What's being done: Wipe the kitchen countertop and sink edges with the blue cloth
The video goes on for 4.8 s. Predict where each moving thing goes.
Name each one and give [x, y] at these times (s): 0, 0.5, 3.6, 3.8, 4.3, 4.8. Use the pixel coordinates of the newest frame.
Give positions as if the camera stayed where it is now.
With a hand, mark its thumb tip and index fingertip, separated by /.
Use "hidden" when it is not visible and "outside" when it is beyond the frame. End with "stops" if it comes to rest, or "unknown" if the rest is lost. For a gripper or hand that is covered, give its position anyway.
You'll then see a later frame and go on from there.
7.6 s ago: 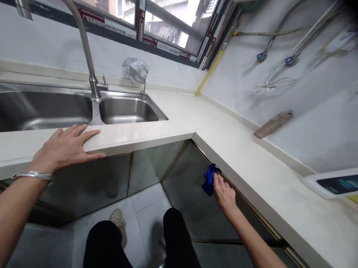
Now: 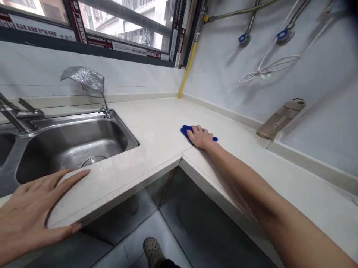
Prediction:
blue cloth: [191, 133] [152, 151] [235, 189] [260, 211] [277, 249] [188, 165]
right hand: [188, 131]/[192, 129] [142, 154]/[150, 140] [238, 194]/[229, 172] [265, 222]/[249, 191] [271, 267]/[272, 228] [187, 175]/[186, 152]

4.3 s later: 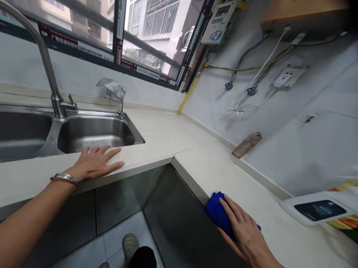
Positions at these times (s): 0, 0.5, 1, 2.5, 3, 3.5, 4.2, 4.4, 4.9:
blue cloth: [223, 214] [178, 163] [195, 182] [215, 153] [217, 149] [194, 149] [234, 205] [251, 218] [224, 173]
right hand: [218, 227]/[221, 200] [176, 170]/[178, 154] [197, 195]/[196, 174] [216, 150]/[218, 148] [216, 147]/[221, 146] [191, 148]/[196, 145] [236, 209]/[231, 193] [256, 227]/[251, 204] [221, 173]/[223, 166]

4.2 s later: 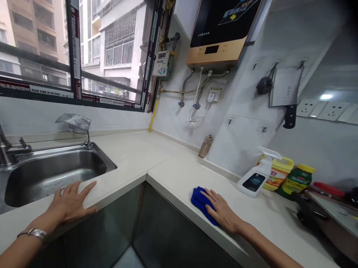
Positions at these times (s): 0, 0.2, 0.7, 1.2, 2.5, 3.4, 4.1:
blue cloth: [204, 203] [217, 209] [194, 177] [187, 161] [192, 183] [212, 163] [205, 185]
left hand: [96, 206]/[93, 182] [107, 200]/[100, 178] [110, 196]/[104, 176] [106, 200]/[105, 176] [115, 195]/[107, 176] unknown
right hand: [205, 206]/[200, 193] [221, 215]/[215, 197] [192, 178]/[192, 171] [186, 160]/[188, 157] [192, 186]/[193, 180] [227, 152]/[220, 150] [215, 175]/[215, 174]

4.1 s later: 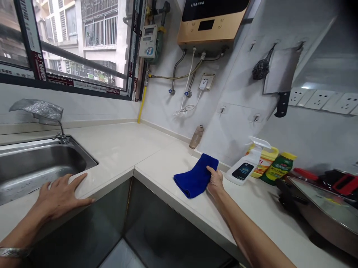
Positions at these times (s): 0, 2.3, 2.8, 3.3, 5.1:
blue cloth: [196, 177] [180, 145] [182, 142] [169, 145] [268, 258]
right hand: [205, 167]/[205, 166] [176, 146]/[178, 143] [177, 142]/[181, 140] [163, 146]/[166, 143] outside/[254, 239]

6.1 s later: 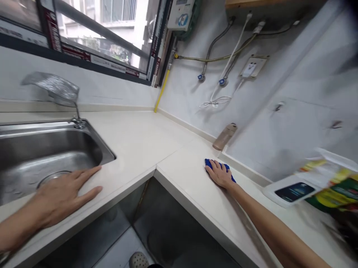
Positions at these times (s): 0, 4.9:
blue cloth: [218, 168] [58, 232]
left hand: [98, 186]/[97, 168] [91, 233]/[90, 196]
right hand: [206, 166]/[209, 160] [168, 188]/[161, 172]

